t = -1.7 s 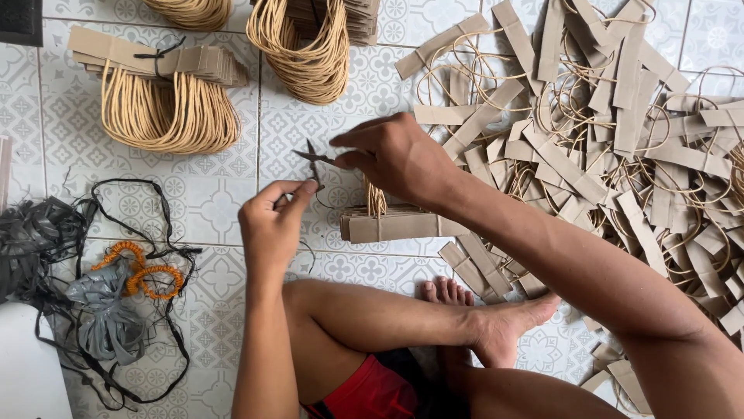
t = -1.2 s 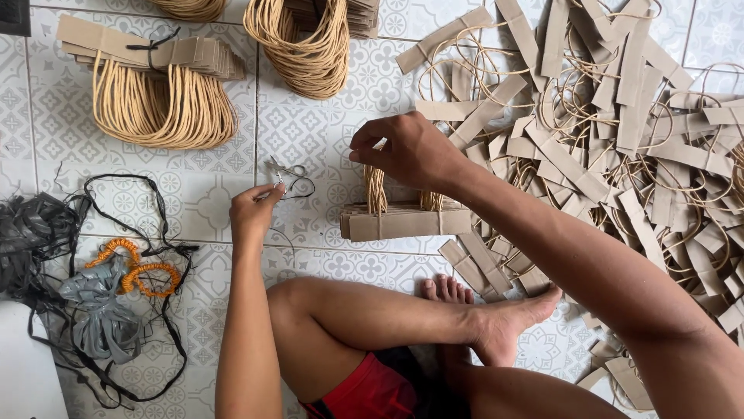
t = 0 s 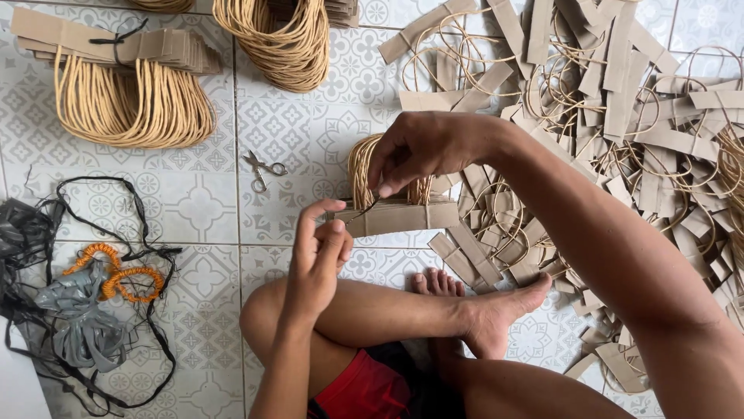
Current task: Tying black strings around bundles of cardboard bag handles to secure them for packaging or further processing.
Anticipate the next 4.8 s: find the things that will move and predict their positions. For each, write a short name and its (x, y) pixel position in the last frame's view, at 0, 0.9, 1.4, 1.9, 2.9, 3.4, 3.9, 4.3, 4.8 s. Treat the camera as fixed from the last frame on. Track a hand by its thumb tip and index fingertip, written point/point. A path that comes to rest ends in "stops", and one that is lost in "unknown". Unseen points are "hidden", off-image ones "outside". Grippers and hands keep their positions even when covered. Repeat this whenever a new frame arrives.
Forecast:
short black string: (365, 209) (392, 221) (394, 235) (395, 251) (388, 261) (388, 247) (387, 246) (389, 255) (380, 244)
bundle of cardboard bag handles: (394, 204) (394, 204) (394, 204) (394, 204) (381, 205) (391, 198) (389, 200) (388, 195) (386, 174)
left hand: (337, 224)/(343, 204) (391, 253)/(404, 248) (395, 248)/(407, 245) (393, 243)/(400, 250) (387, 234)/(391, 233) (383, 233)/(385, 227) (391, 234)/(385, 226) (381, 229)/(378, 226) (376, 213)/(367, 212)
right hand: (381, 196)/(370, 185) (379, 170)/(378, 158) (386, 241)/(398, 224) (374, 257)/(406, 227) (391, 249)/(399, 222) (390, 238)/(401, 218) (387, 255)/(401, 233) (387, 255)/(390, 218) (388, 225)/(394, 201)

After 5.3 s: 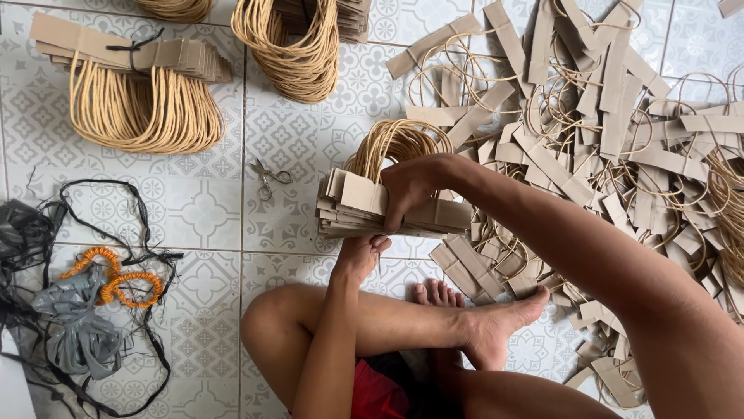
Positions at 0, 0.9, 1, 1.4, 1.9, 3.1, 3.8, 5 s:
short black string: (379, 256) (391, 237) (391, 245) (384, 254) (374, 229) hidden hidden hidden
bundle of cardboard bag handles: (392, 187) (392, 187) (392, 190) (388, 182) (375, 188) (340, 183) (320, 186) (347, 203)
left hand: (380, 229)/(378, 217) (385, 232)/(375, 208) (381, 230)/(373, 211) (365, 222)/(369, 201) (392, 235)/(379, 210) (376, 223)/(352, 190) (363, 218)/(337, 201) (399, 217)/(361, 224)
right hand: (389, 237)/(391, 221) (394, 236)/(389, 208) (388, 239)/(385, 215) (383, 233)/(385, 209) (379, 217)/(385, 210) (342, 200)/(361, 165) (343, 254)/(362, 156) (374, 185)/(382, 173)

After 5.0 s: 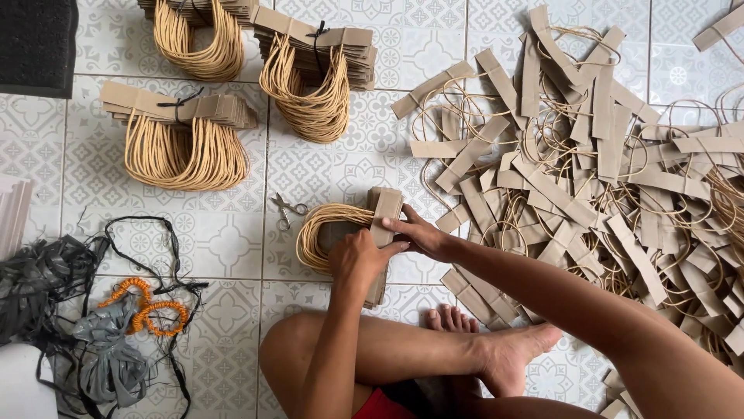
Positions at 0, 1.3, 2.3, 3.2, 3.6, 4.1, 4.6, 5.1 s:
short black string: hidden (409, 259) (405, 249) (394, 254) (385, 246) (384, 237) (384, 242) (388, 243)
left hand: (406, 246)/(371, 255) (325, 245)/(327, 261) (362, 237)/(361, 230) (366, 238)/(364, 226) (376, 240)/(376, 241) (379, 243)/(382, 239) (388, 247)/(384, 245) (390, 246)/(387, 246)
right hand: (382, 217)/(391, 208) (408, 235)/(430, 241) (426, 266)/(421, 270) (406, 267)/(400, 266) (395, 250)/(391, 250) (387, 236)/(387, 224) (386, 242)/(381, 234) (387, 245)/(390, 233)

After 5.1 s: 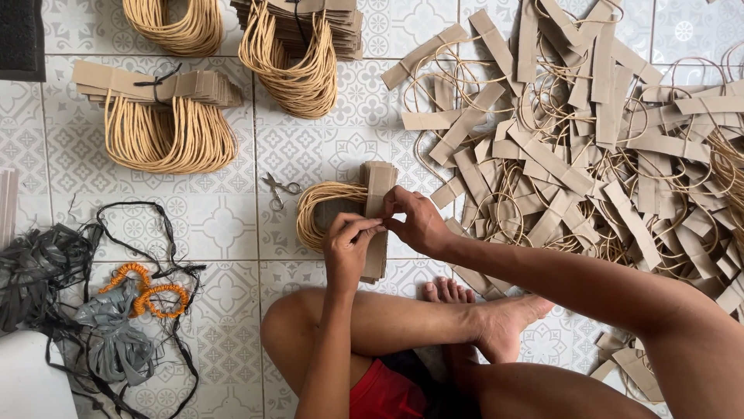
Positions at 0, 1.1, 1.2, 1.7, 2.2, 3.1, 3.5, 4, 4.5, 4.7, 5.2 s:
left hand: (384, 224)/(382, 224) (371, 222)/(367, 220) (369, 221)/(368, 220) (366, 220)/(371, 214) (370, 212)/(375, 210) (358, 220)/(363, 214) (362, 219)/(364, 219) (367, 219)/(367, 222) (372, 219)/(371, 221) stops
right hand: (383, 223)/(385, 211) (373, 217)/(372, 212) (374, 216)/(373, 213) (379, 215)/(379, 210) (385, 205)/(384, 203) (382, 224)/(386, 220) stops

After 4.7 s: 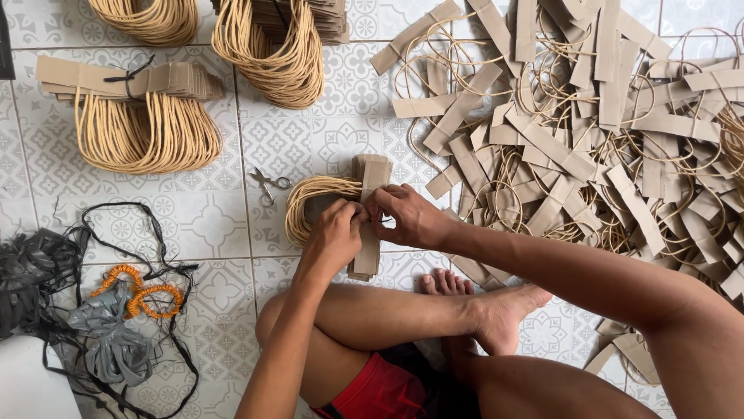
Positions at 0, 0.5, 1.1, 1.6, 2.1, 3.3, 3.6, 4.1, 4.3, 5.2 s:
short black string: (369, 213) (367, 211) (367, 210) (364, 213) (364, 211) (358, 213) (354, 210) (348, 212) (353, 216) (363, 212)
left hand: (363, 215)/(363, 217) (362, 212)/(362, 216) (362, 209)/(363, 212) (360, 213)/(360, 217) (363, 214)/(361, 216) (356, 213)/(358, 215) (351, 210)/(355, 211) (341, 207)/(347, 210) (337, 208)/(343, 210) (358, 216)/(345, 199)
right hand: (374, 225)/(372, 213) (377, 224)/(376, 207) (376, 219)/(374, 200) (377, 220)/(370, 221) (377, 217)/(381, 221) (371, 218)/(370, 220) (364, 210)/(359, 209) (355, 221)/(358, 215) (356, 227)/(364, 225) (368, 208)/(371, 208)

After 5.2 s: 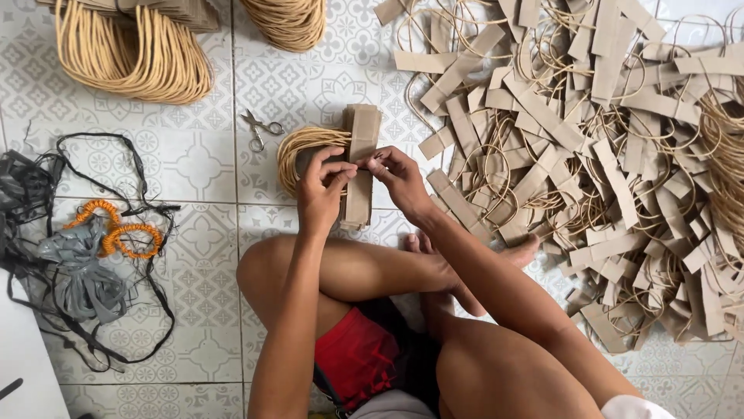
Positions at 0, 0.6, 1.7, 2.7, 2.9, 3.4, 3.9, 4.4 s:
left hand: (354, 170)/(342, 153) (339, 156)/(322, 162) (353, 168)/(347, 168) (362, 163)/(357, 163) stops
right hand: (365, 161)/(367, 162) (368, 172)/(369, 172) (362, 165)/(365, 164) (364, 162)/(364, 157) (368, 161)/(384, 145) (369, 164)/(382, 150) stops

